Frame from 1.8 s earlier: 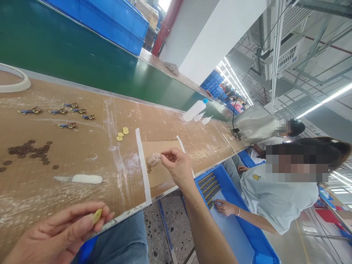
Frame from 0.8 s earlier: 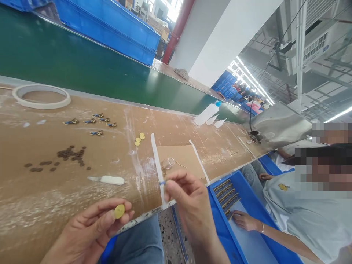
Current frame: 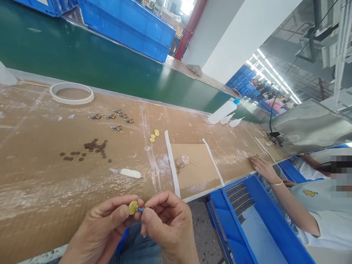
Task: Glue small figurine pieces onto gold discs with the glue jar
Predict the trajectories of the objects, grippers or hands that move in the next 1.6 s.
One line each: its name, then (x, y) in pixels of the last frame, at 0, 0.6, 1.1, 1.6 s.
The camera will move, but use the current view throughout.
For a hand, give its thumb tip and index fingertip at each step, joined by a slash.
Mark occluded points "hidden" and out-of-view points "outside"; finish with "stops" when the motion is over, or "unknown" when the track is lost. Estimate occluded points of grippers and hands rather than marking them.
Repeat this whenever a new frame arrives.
right hand: (142, 210)/(143, 209) (137, 211)/(142, 210) (136, 216)/(140, 210) (138, 213)/(141, 210)

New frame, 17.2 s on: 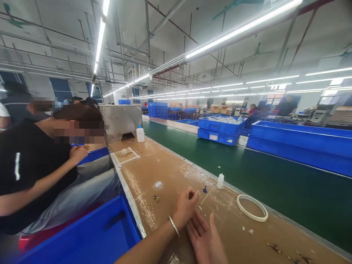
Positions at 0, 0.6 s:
right hand: (209, 210)/(195, 209) (212, 213)/(212, 210)

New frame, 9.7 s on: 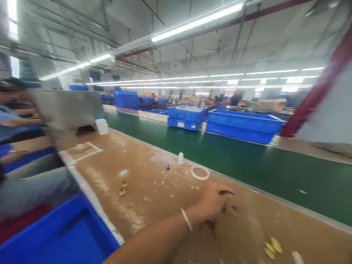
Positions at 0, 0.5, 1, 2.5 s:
small blue figurine: (227, 193) outside outside outside
gold disc: (270, 248) (270, 248) (270, 248) outside
left hand: (233, 196)/(230, 194) (243, 263)/outside (254, 237)/(256, 245) outside

